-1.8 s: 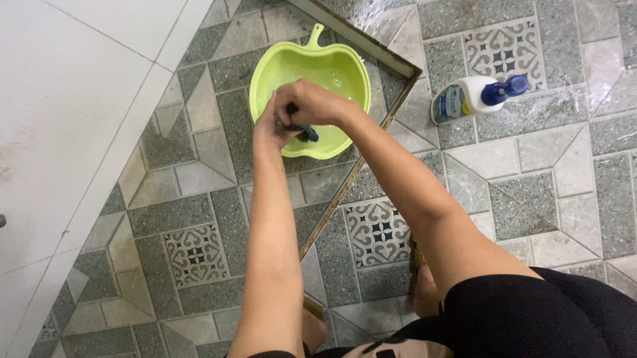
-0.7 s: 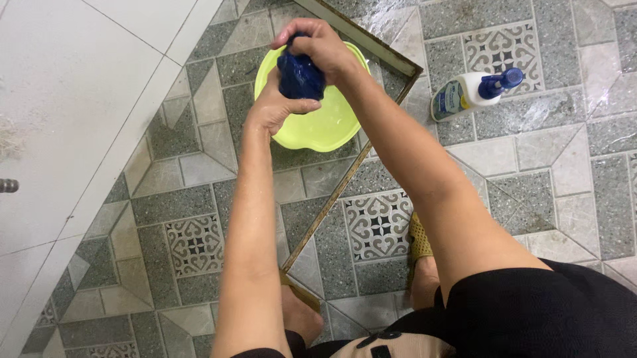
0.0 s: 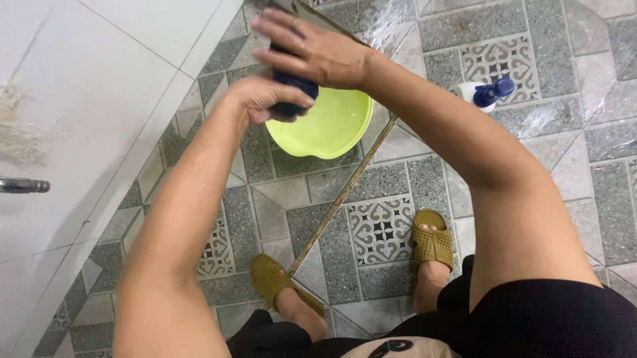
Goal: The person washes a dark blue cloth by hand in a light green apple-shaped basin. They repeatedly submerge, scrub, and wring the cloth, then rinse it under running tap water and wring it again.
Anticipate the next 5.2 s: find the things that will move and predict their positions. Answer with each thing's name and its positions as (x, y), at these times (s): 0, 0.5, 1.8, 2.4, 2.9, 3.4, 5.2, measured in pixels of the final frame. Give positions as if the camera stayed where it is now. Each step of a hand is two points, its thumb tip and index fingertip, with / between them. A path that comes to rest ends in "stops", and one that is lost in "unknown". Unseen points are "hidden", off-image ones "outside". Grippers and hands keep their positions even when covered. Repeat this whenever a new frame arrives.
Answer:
dark blue cloth: (292, 80) (301, 88) (326, 92) (256, 75) (214, 132) (200, 153) (190, 186)
light green apple-shaped basin: (318, 107) (318, 107) (318, 107) (324, 102) (327, 83) (340, 70) (294, 33)
left hand: (307, 102)/(307, 86) (314, 109)/(298, 89) (317, 69)/(325, 60) (269, 103)/(247, 83) (236, 153)/(215, 138) (222, 172)/(205, 157) (213, 196)/(199, 187)
right hand: (293, 74)/(254, 50) (310, 83)/(298, 72) (318, 105)/(314, 92) (361, 112)/(367, 113) (373, 82)/(373, 77) (368, 32)/(367, 28) outside

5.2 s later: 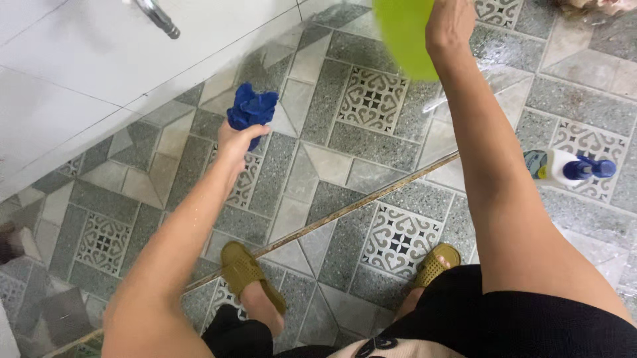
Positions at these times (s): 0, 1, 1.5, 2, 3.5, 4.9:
dark blue cloth: (251, 109) (252, 94) (294, 94) (309, 100) (311, 110) (307, 103)
light green apple-shaped basin: (413, 28) (302, 99) stops
left hand: (265, 129)/(256, 114) (254, 94)/(247, 76) (301, 99)/(289, 85) (304, 87)/(296, 91) (281, 72)/(287, 68) (282, 128)/(286, 126)
right hand: (446, 3)/outside (242, 63)/(231, 48) unknown

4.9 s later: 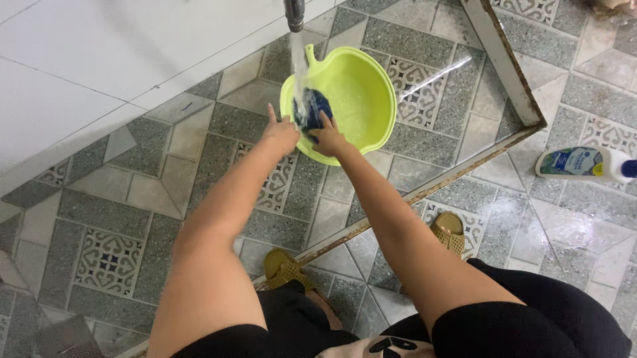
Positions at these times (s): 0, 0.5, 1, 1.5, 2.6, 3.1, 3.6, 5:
dark blue cloth: (314, 111) (320, 119) (320, 111) (305, 116) (341, 110) (334, 115) (336, 119) (338, 126)
left hand: (291, 139)/(293, 136) (302, 124)/(300, 105) (286, 97)/(276, 90) (286, 98)/(276, 81) (285, 94)/(286, 80) (289, 121)/(293, 113) (290, 121)/(291, 109) (289, 110)/(280, 93)
right hand: (315, 148)/(309, 132) (321, 114)/(317, 111) (349, 92)/(349, 78) (314, 157)/(315, 149) (412, 60)/(410, 50) (334, 147)/(331, 126) (320, 167)/(324, 156) unknown

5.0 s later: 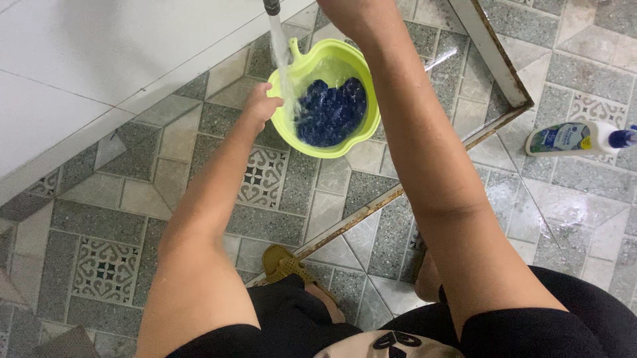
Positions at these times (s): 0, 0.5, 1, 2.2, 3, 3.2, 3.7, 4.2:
dark blue cloth: (330, 112) (330, 112) (330, 112) (397, 113) (372, 114) (375, 109) (404, 87) (426, 78)
light green apple-shaped basin: (325, 98) (329, 100) (327, 110) (439, 95) (465, 88) stops
left hand: (282, 103)/(273, 86) (288, 126)/(285, 117) (279, 131)/(274, 122) (358, 110)/(354, 100) (371, 107)/(369, 116) (367, 95)/(379, 89) (397, 70)/(414, 70) (420, 77)/(407, 62)

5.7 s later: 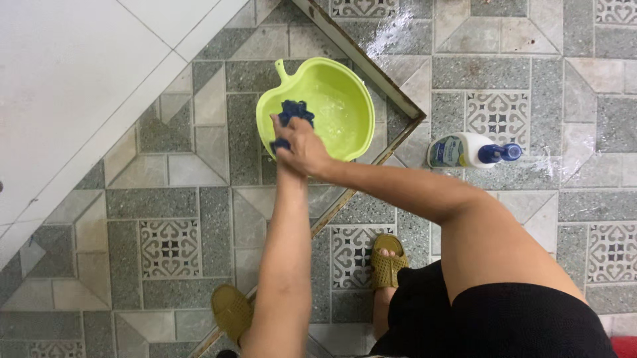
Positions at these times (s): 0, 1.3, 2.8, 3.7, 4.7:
dark blue cloth: (293, 119) (330, 121) (299, 123) (304, 121) (292, 128)
left hand: (273, 118)/(293, 111) (313, 132)/(310, 111) (286, 148)/(286, 150) (315, 154)/(308, 137) (299, 128)/(299, 128)
right hand: (279, 151)/(279, 135) (337, 127)/(310, 115) (304, 153)/(302, 140) (328, 130)/(314, 112) (318, 136)/(318, 126)

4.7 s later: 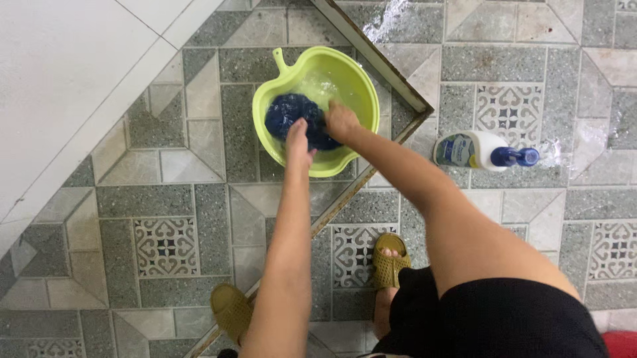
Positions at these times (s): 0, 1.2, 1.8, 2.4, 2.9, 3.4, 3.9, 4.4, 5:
dark blue cloth: (297, 119) (316, 105) (301, 118) (303, 126) (309, 110) (313, 117) (318, 111) (298, 127) (299, 113)
left hand: (304, 120)/(304, 120) (301, 106)/(292, 97) (315, 147)/(310, 143) (279, 108)/(296, 112) (279, 98)/(298, 95) (292, 110)/(295, 109) (293, 118)/(296, 119) (284, 111)/(295, 110) (274, 100)/(295, 97)
right hand: (325, 128)/(324, 118) (335, 84)/(347, 79) (321, 136)/(324, 126) (283, 164)/(285, 153) (312, 87)/(322, 97) (337, 89)/(334, 80) (322, 131)/(322, 118) (302, 143)/(293, 123) (297, 126)/(304, 118)

